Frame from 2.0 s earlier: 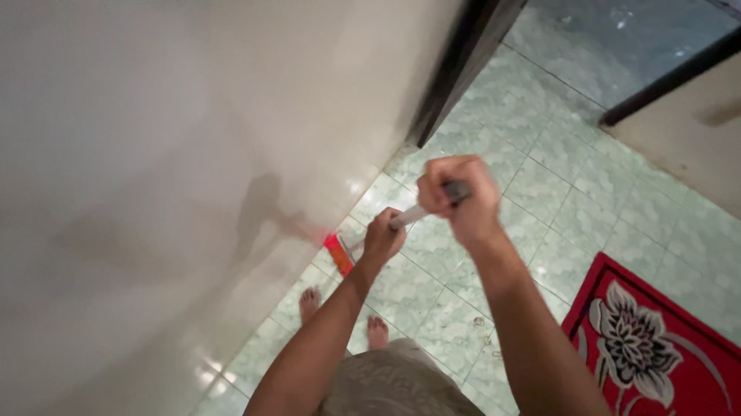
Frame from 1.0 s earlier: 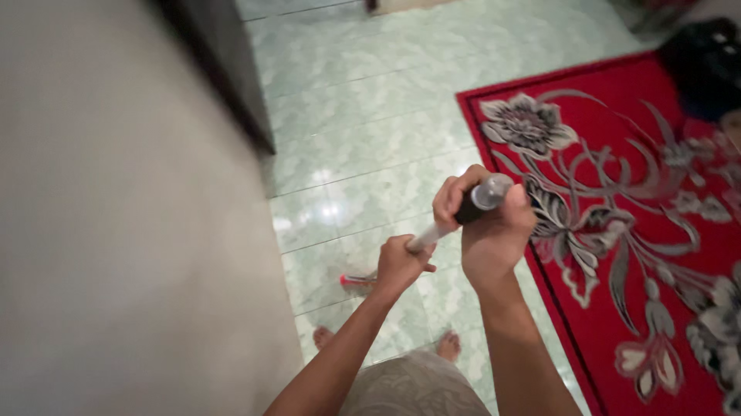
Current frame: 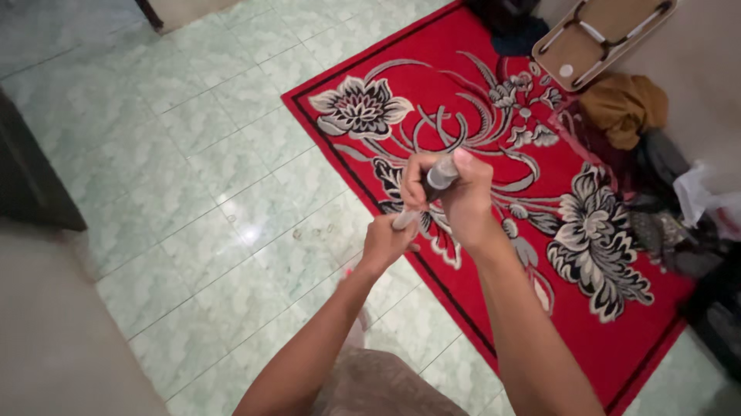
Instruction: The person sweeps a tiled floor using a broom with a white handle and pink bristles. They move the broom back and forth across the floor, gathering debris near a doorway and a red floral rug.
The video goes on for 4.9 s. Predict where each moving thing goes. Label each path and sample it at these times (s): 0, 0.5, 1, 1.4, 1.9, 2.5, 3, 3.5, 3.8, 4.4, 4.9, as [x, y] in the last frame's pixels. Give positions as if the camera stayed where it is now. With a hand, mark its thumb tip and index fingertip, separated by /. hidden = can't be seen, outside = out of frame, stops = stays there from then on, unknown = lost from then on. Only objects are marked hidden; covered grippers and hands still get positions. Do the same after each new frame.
broom with white handle and pink head: [405, 218] [364, 142] [344, 121] [365, 155] [396, 141] [344, 72] [358, 92] [347, 42] [369, 92] [350, 61] [338, 53]
left hand: [415, 219]/[416, 230] [375, 170]/[379, 172] [348, 151]/[346, 148] [356, 172]/[355, 181] [380, 172]/[370, 179] [333, 114]/[326, 111] [344, 122]/[340, 126] [333, 78]/[334, 83] [351, 121]/[347, 120] [337, 98]/[339, 101] [321, 80]/[316, 87]
right hand: [463, 147]/[425, 199] [379, 28]/[364, 95] outside/[339, 48] [355, 58]/[367, 96] outside/[411, 39] outside outside/[354, 6] outside outside/[368, 3] outside outside

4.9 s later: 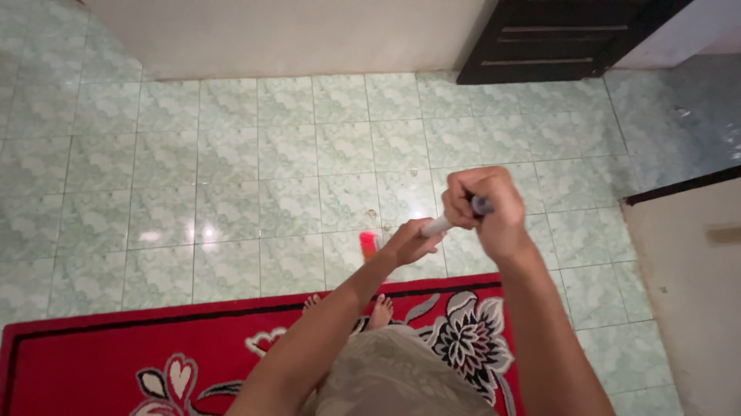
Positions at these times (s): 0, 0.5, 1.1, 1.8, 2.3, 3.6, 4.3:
broom with white handle and pink head: [433, 228] [417, 224] [486, 205] [470, 204] [379, 225] [422, 221] [373, 209]
left hand: [443, 235]/[441, 232] [411, 236]/[412, 234] [475, 220]/[478, 220] [460, 217]/[463, 218] [388, 233]/[389, 229] [438, 232]/[436, 229] [393, 222]/[397, 219]
right hand: [475, 180]/[478, 212] [491, 170]/[486, 202] [599, 143]/[583, 182] [548, 150]/[539, 185] [409, 177]/[412, 207] [444, 175]/[442, 208] [369, 150]/[377, 183]

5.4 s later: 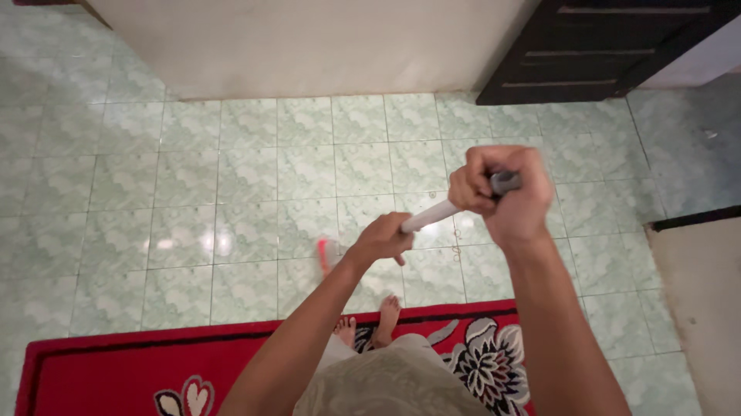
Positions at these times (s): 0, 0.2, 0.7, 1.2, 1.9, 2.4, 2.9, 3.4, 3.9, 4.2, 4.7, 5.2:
broom with white handle and pink head: [421, 220] [427, 230] [502, 198] [507, 193] [406, 166] [383, 156] [429, 132] [436, 155] [463, 135] [452, 154] [480, 126] [462, 94]
left hand: [409, 238]/[413, 234] [426, 241]/[428, 235] [479, 223]/[485, 220] [499, 210]/[500, 207] [407, 188]/[411, 180] [391, 184]/[392, 175] [432, 166]/[434, 162] [441, 183]/[441, 170] [446, 170]/[447, 173] [445, 181]/[448, 172] [464, 163]/[466, 164] [457, 136]/[458, 131]
right hand: [507, 155]/[497, 190] [482, 171]/[478, 205] [612, 127]/[599, 164] [574, 128]/[573, 160] [441, 96]/[443, 126] [425, 70]/[423, 102] [479, 33]/[472, 72] [476, 80]/[477, 110] [560, 33]/[546, 75] [502, 77]/[502, 111] [573, 19]/[563, 54] outside/[514, 20]

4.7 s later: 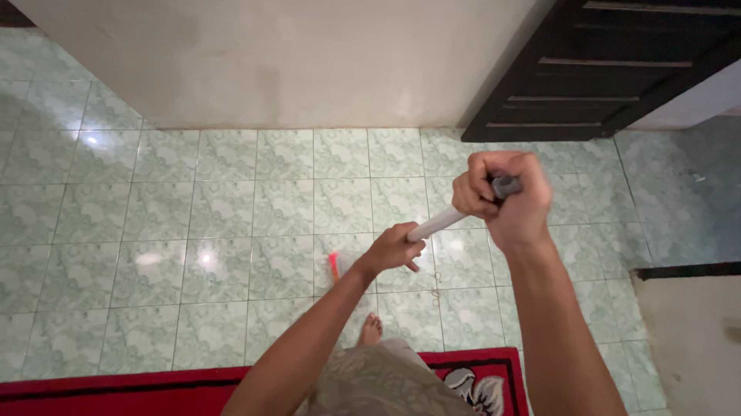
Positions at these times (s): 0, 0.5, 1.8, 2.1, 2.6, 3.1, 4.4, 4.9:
broom with white handle and pink head: [427, 228] [408, 192] [353, 167] [385, 147] [417, 163] [421, 148] [333, 75] [311, 97]
left hand: [421, 245]/[424, 244] [415, 215]/[417, 208] [368, 201]/[377, 188] [387, 184]/[395, 182] [420, 197]/[429, 186] [417, 180]/[417, 180] [356, 117]/[358, 114] [335, 136]/[338, 129]
right hand: [505, 162]/[497, 194] [443, 122]/[440, 156] [350, 90]/[353, 121] [430, 50]/[425, 87] [446, 86]/[447, 115] [481, 44]/[475, 79] outside [316, 11]/[323, 34]

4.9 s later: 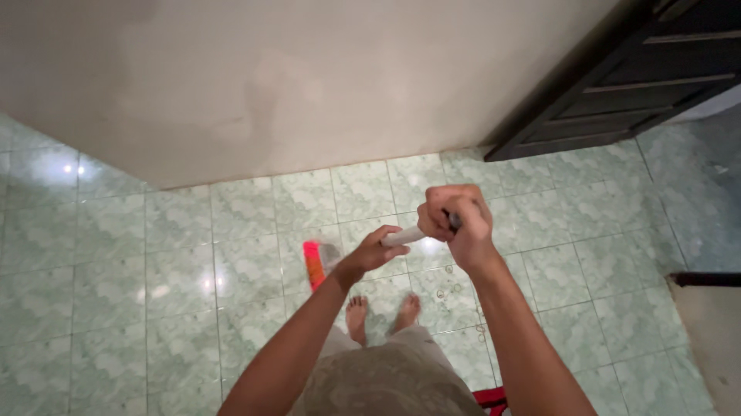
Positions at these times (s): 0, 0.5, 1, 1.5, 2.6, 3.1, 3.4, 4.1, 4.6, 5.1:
broom with white handle and pink head: [399, 237] [493, 218] [479, 226] [544, 197] [421, 164] [443, 130] [399, 141] [437, 133] [460, 140] [416, 138]
left hand: [410, 249]/[405, 232] [493, 228]/[489, 229] [473, 234]/[470, 222] [522, 216]/[524, 213] [412, 185]/[415, 177] [439, 157]/[447, 152] [396, 171]/[403, 163] [429, 164]/[434, 162] [467, 165]/[474, 156] [412, 166]/[416, 161]
right hand: [446, 199]/[455, 224] [575, 178]/[573, 201] [545, 184]/[552, 210] [663, 132]/[654, 164] [479, 92]/[482, 120] [505, 48]/[504, 78] [446, 59]/[453, 85] [511, 45]/[506, 76] [488, 72]/[492, 95] [468, 60]/[470, 85]

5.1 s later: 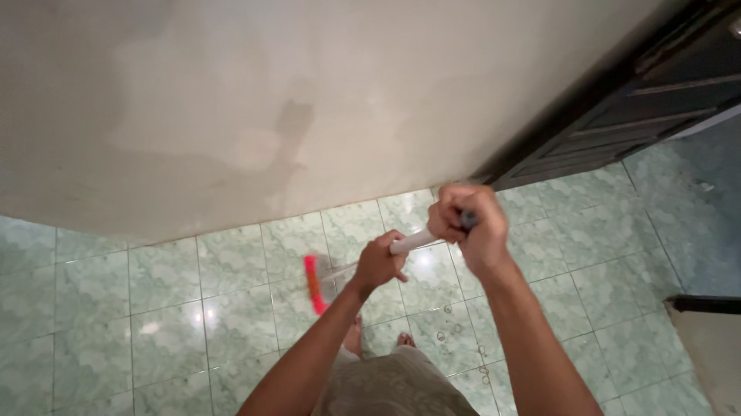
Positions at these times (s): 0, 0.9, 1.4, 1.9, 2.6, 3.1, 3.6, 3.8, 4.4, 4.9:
broom with white handle and pink head: [409, 243] [385, 209] [429, 159] [447, 170] [424, 154] [444, 130] [395, 141] [415, 117] [407, 145] [402, 142]
left hand: [405, 252]/[409, 245] [387, 223]/[389, 214] [420, 185]/[423, 180] [449, 191]/[451, 180] [424, 180]/[424, 169] [439, 168]/[445, 157] [399, 166]/[399, 154] [415, 155]/[417, 148] [408, 177]/[412, 164] [390, 174]/[395, 170]
right hand: [462, 196]/[466, 220] [421, 150]/[429, 173] [502, 79]/[502, 105] [487, 105]/[494, 128] [462, 81]/[469, 103] [504, 34]/[500, 66] [419, 67]/[423, 91] [457, 24]/[457, 53] [430, 74]/[430, 95] [480, 49]/[472, 77]

